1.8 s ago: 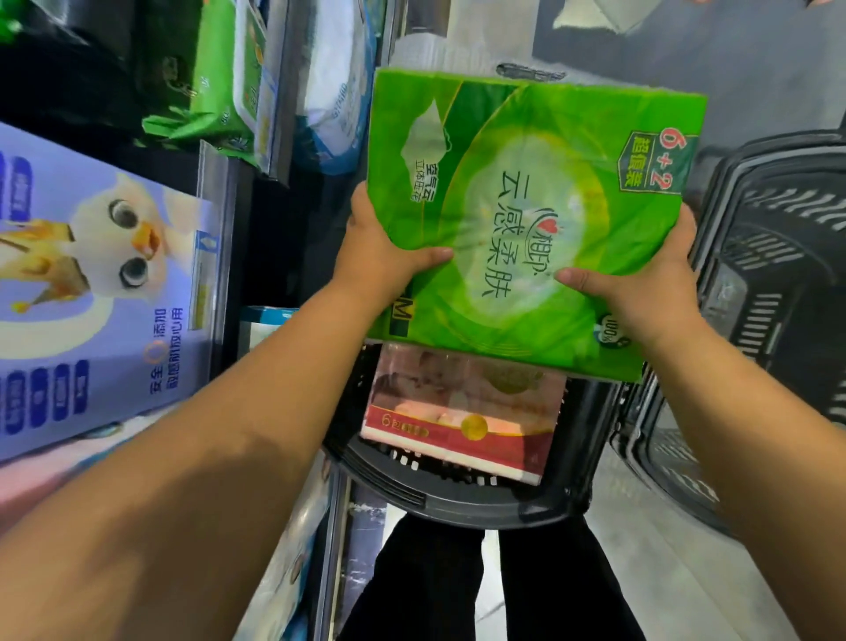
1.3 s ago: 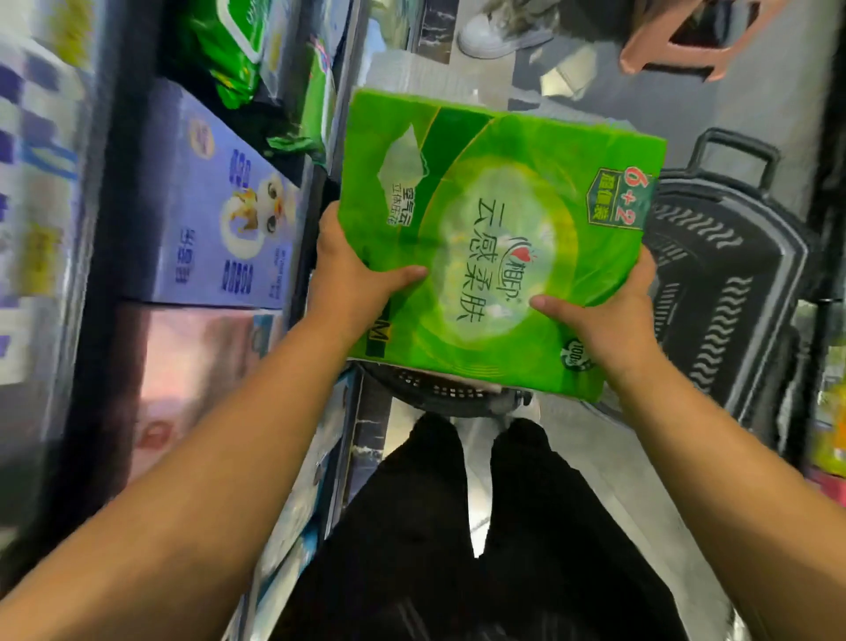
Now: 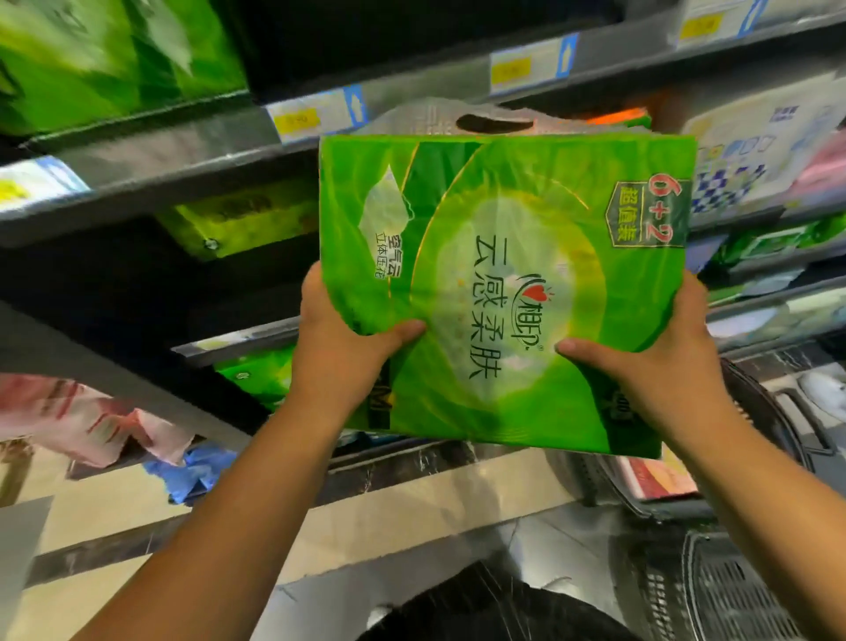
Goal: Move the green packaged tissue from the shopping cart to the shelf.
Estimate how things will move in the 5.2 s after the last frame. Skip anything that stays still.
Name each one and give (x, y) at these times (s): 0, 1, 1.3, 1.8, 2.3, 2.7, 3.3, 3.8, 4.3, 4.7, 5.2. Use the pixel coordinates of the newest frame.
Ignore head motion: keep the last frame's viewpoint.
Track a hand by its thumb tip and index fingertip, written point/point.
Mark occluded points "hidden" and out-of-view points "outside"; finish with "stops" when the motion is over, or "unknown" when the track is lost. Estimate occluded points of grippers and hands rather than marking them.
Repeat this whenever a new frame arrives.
green tissue pack: (502, 291) outside outside outside outside outside outside outside outside outside outside
left hand: (412, 320)/(333, 252) outside outside outside outside outside outside outside (52, 71)/outside (64, 99)/outside (68, 105)/outside
right hand: (558, 342)/(639, 261) (73, 60)/outside outside outside outside outside outside (127, 5)/outside (176, 77)/outside (151, 81)/outside (154, 87)/outside

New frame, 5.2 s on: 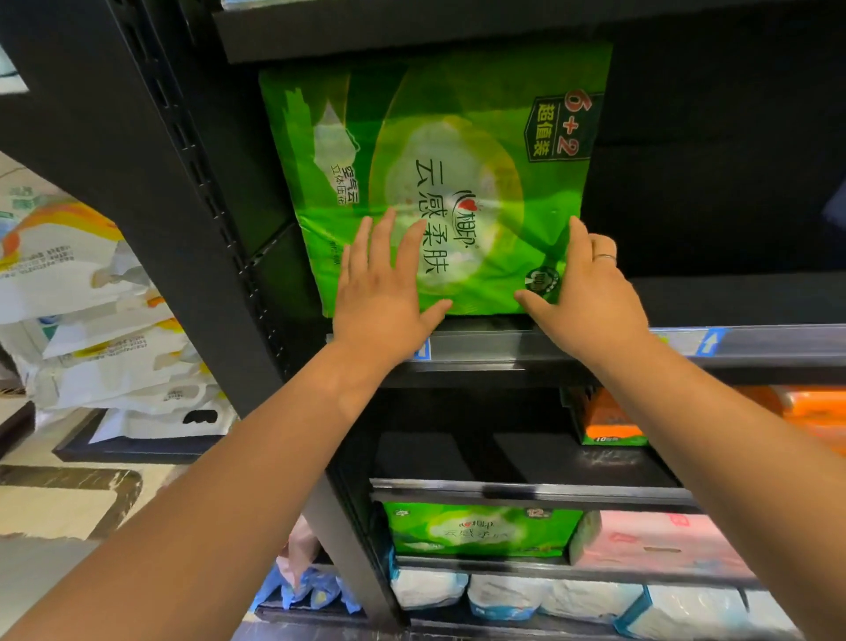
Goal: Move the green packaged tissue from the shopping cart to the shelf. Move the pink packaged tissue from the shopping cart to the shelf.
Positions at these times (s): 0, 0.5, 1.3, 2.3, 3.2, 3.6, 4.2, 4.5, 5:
green tissue pack: (442, 201) (447, 236) stops
left hand: (450, 297)/(419, 217) (577, 436)/(566, 356) outside outside outside outside outside outside outside
right hand: (521, 293)/(574, 219) (632, 431)/(672, 385) outside outside outside outside outside outside outside

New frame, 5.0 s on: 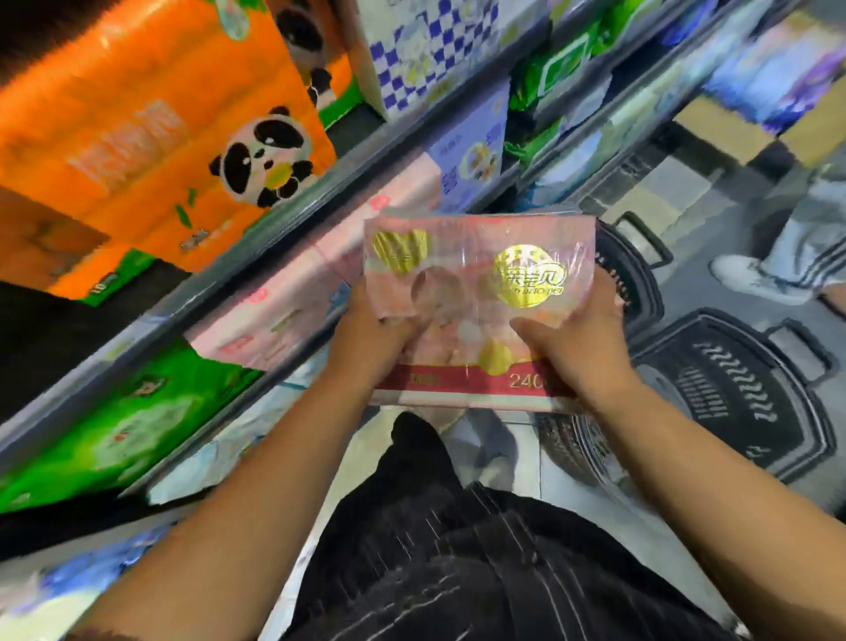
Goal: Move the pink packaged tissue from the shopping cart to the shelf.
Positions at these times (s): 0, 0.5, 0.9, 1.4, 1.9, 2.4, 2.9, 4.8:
pink tissue pack with baby picture: (478, 309) (268, 400) outside outside outside outside outside outside
left hand: (433, 313)/(403, 285) (173, 433)/(134, 416) outside outside unknown
right hand: (509, 320)/(566, 268) (313, 398)/(356, 307) (23, 552)/(64, 414) outside unknown

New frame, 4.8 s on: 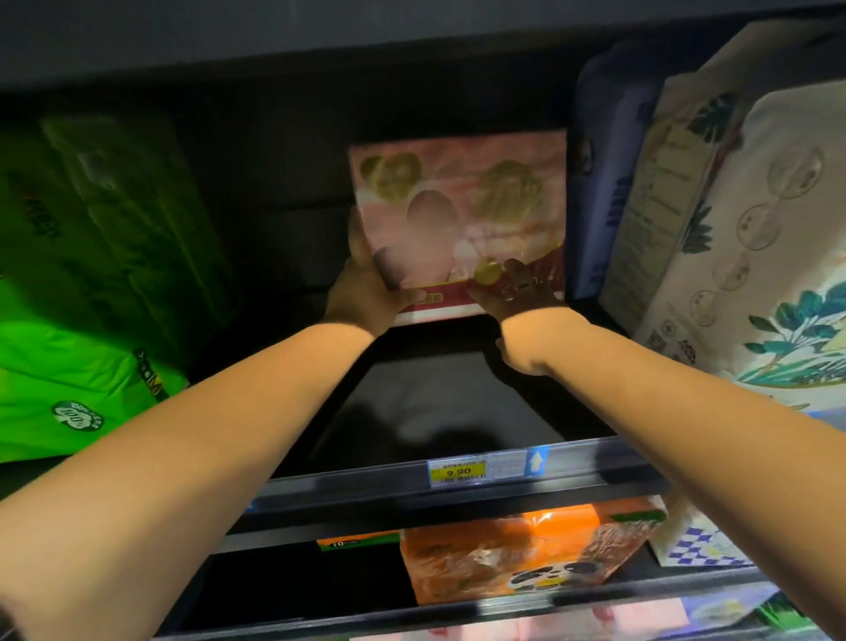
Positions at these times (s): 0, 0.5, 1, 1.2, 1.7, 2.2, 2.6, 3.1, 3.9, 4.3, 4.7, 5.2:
pink tissue pack with baby picture: (463, 225) (482, 219) (481, 216) (487, 216) (487, 232) stops
left hand: (420, 289)/(359, 213) (416, 273)/(386, 236) (427, 282)/(391, 228) (425, 299)/(404, 234) (428, 391)/(415, 305) outside/(550, 617) outside outside outside outside outside outside

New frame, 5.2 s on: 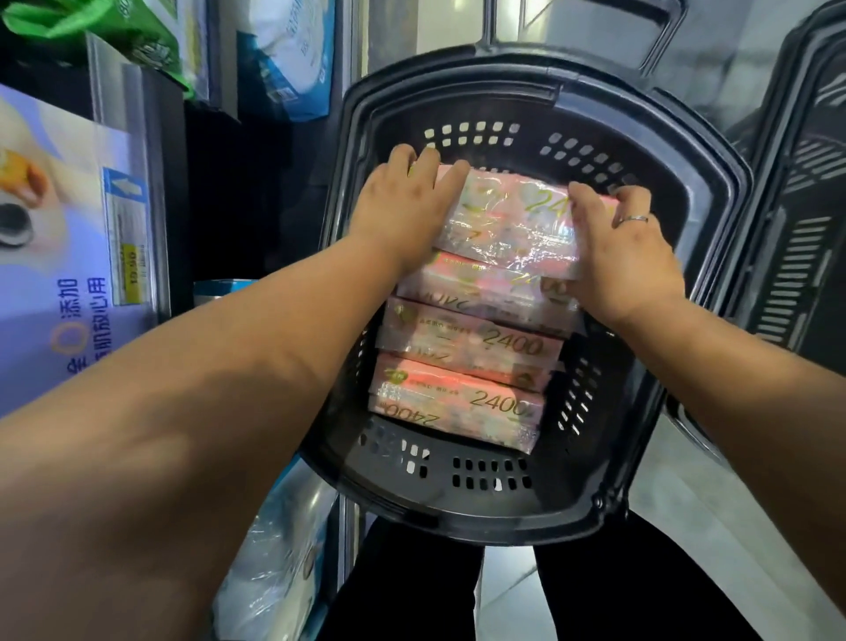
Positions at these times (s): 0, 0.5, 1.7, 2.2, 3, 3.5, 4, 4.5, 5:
pink tissue pack with baby picture: (513, 219) (542, 211) outside hidden hidden hidden hidden hidden hidden
left hand: (422, 219)/(454, 148) (434, 199)/(467, 104) unknown
right hand: (561, 284)/(575, 187) (602, 282)/(629, 163) unknown

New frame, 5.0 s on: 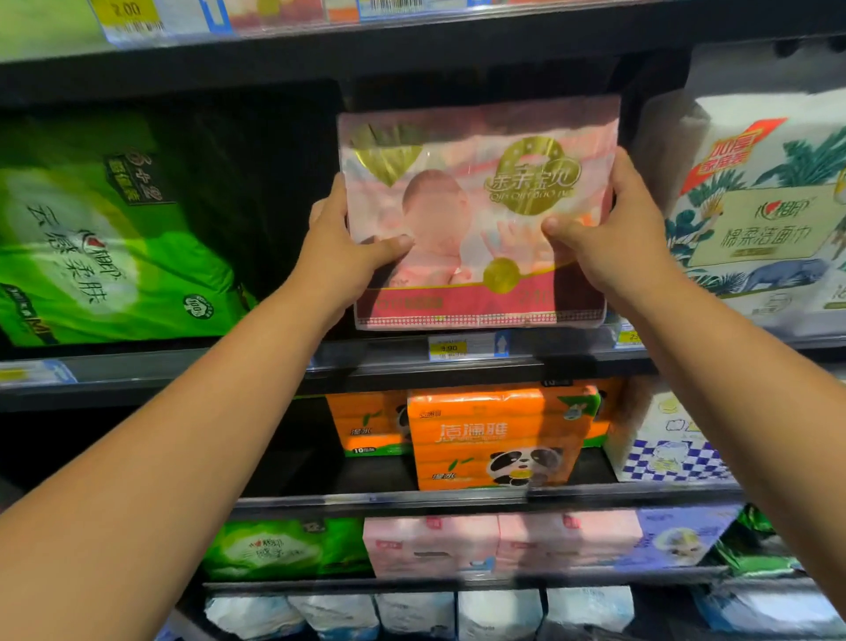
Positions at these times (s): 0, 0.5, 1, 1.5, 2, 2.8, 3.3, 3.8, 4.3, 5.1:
pink tissue pack with baby picture: (480, 214) (481, 244) (484, 238) (497, 221) (501, 219) (503, 228) (503, 228) (503, 228) hidden hidden
left hand: (412, 236)/(373, 179) (414, 259)/(387, 238) (423, 250)/(397, 239) (443, 258)/(420, 243) (444, 252)/(413, 225) (458, 297)/(449, 242) (532, 506)/(552, 454) outside/(689, 636) outside outside
right hand: (543, 220)/(573, 160) (525, 259)/(567, 205) (520, 301)/(506, 259) (537, 274)/(526, 246) (519, 281)/(526, 271) (503, 308)/(521, 261) (581, 519)/(625, 470) outside outside outside

